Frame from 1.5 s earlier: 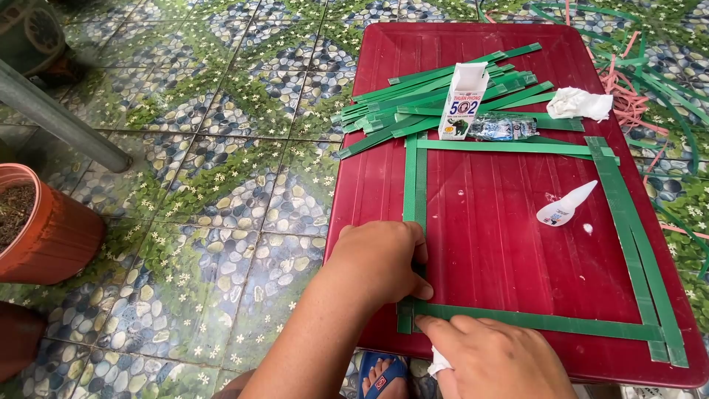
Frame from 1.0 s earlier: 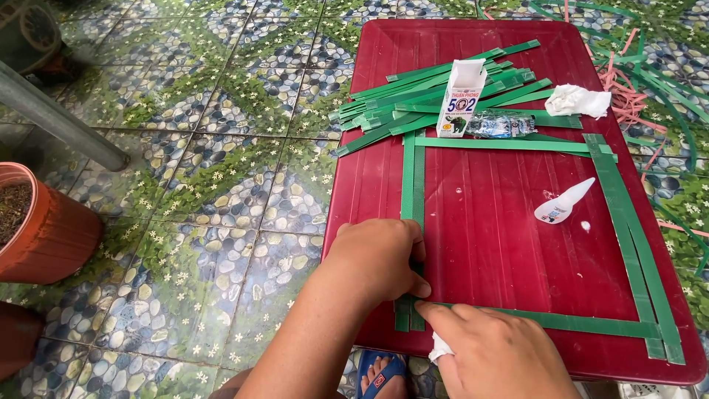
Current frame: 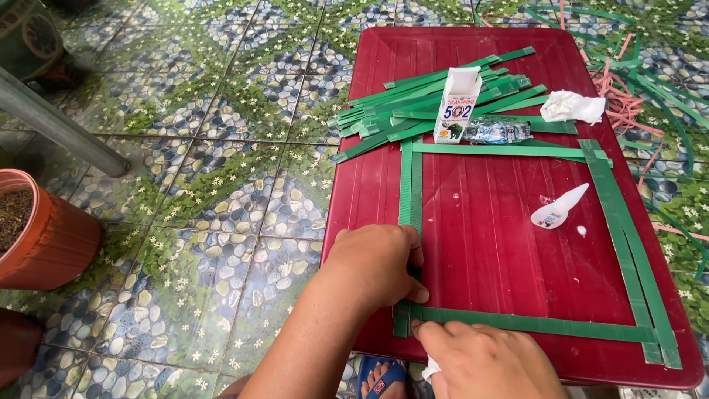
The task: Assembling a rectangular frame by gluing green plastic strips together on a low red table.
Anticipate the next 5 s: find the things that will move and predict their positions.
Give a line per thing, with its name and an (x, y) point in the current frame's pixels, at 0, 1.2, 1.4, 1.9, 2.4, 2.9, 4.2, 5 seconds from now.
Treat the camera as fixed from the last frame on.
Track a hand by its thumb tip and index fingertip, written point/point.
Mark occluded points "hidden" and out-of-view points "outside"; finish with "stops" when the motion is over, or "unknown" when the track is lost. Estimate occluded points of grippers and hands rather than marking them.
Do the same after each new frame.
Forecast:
right hand: (430, 381)/(424, 335) (440, 363)/(416, 320) (433, 364)/(419, 327) (436, 364)/(423, 331) (435, 361)/(420, 330) (437, 362)/(420, 324) (447, 346)/(429, 325) (448, 367)/(415, 330)

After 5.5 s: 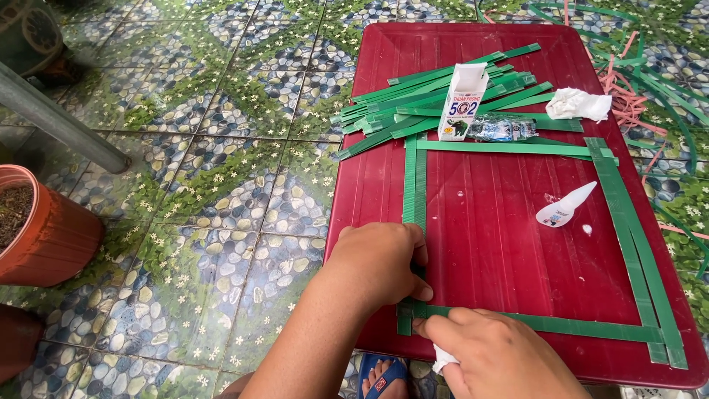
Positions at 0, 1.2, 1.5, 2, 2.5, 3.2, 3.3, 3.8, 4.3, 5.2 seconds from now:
right hand: (451, 360)/(430, 341) (443, 366)/(425, 330) (449, 363)/(422, 326) (452, 365)/(419, 324) (451, 363)/(420, 323) (442, 366)/(424, 331) (449, 367)/(422, 323) (460, 356)/(419, 319) (450, 367)/(428, 339) (450, 364)/(430, 341)

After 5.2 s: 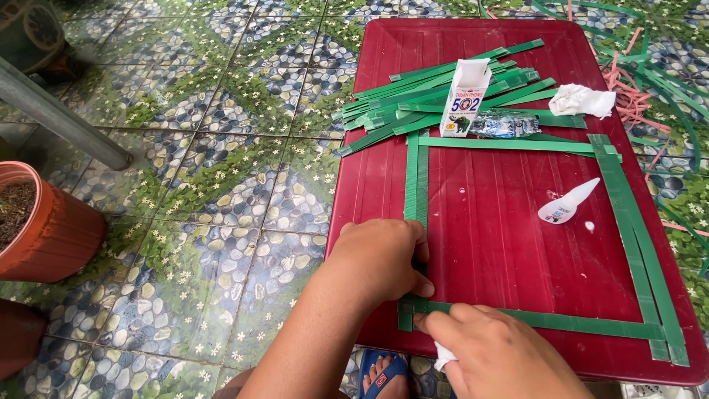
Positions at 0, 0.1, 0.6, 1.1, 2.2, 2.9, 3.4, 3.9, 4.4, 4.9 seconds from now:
left hand: (427, 297)/(418, 263) (427, 296)/(418, 264) (426, 297)/(418, 264) (426, 295)/(419, 264) outside/(440, 378) unknown
right hand: (450, 360)/(430, 337) (447, 365)/(427, 333) (452, 361)/(416, 316) (453, 364)/(420, 321) (429, 368)/(415, 327) (422, 354)/(405, 316) (425, 341)/(418, 316) (450, 359)/(419, 317) (446, 355)/(422, 327) (451, 355)/(419, 320)

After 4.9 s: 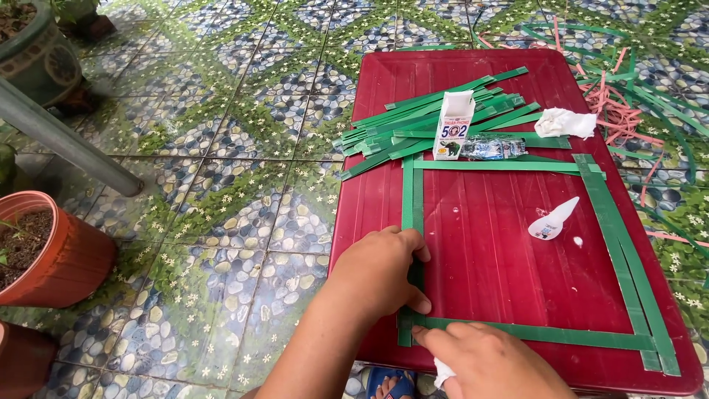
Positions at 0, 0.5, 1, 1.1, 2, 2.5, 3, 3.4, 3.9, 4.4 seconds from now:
green plastic strip frame: (521, 247) (521, 247) (521, 247) (521, 247) (538, 254) stops
left hand: (420, 317)/(421, 261) (426, 301)/(420, 258) (408, 251)/(402, 244) (408, 248)/(402, 244) (408, 294)/(404, 289) (429, 336)/(436, 348) (435, 336)/(432, 354) (435, 333)/(430, 353) (445, 342)/(441, 354) (456, 351)/(430, 368)
right hand: (449, 373)/(417, 339) (440, 358)/(432, 328) (457, 353)/(451, 327) (460, 356)/(455, 335) (500, 365)/(481, 342) (483, 374)/(472, 337) (476, 374)/(459, 328) (476, 371)/(456, 328) (471, 369)/(450, 324) (482, 371)/(449, 321)

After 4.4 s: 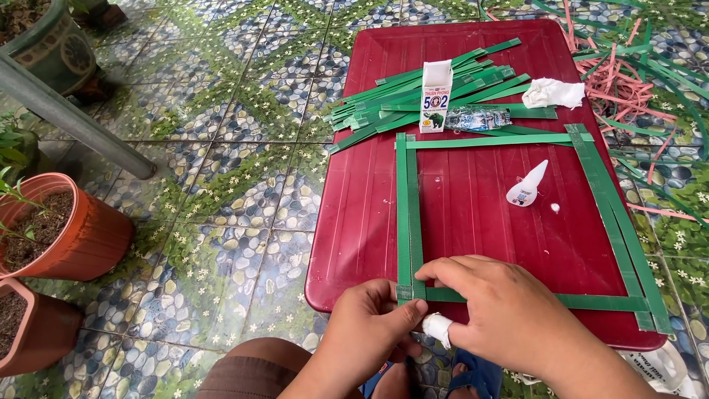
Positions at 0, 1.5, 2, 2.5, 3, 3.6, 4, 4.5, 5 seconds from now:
right hand: (446, 321)/(420, 278) (465, 271)/(462, 266) (457, 299)/(417, 281) (454, 319)/(409, 296) (465, 303)/(424, 278) (459, 316)/(421, 288) (460, 319)/(409, 293) (458, 320)/(405, 298) (455, 309)/(416, 277)

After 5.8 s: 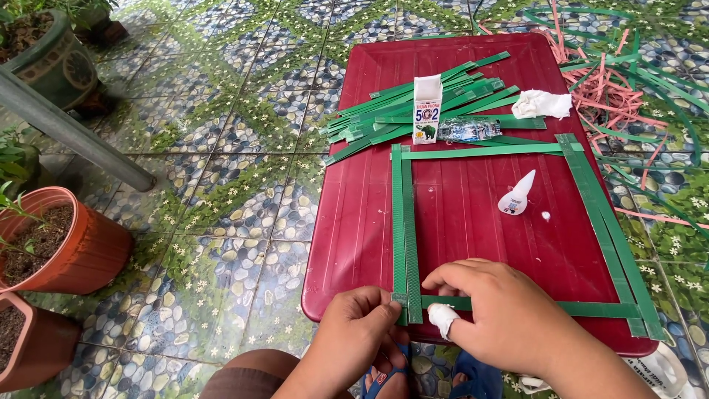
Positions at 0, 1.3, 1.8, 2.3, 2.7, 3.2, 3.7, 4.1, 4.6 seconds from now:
left hand: (398, 303)/(399, 319) (399, 295)/(395, 317) (411, 286)/(390, 299) (405, 290)/(387, 298) (409, 289)/(392, 295) (394, 279)/(390, 299) (414, 288)/(391, 297) (417, 284)/(390, 289) (416, 280)/(390, 282)
right hand: (450, 316)/(425, 292) (450, 318)/(428, 300) (442, 314)/(426, 297) (442, 311)/(429, 298) stops

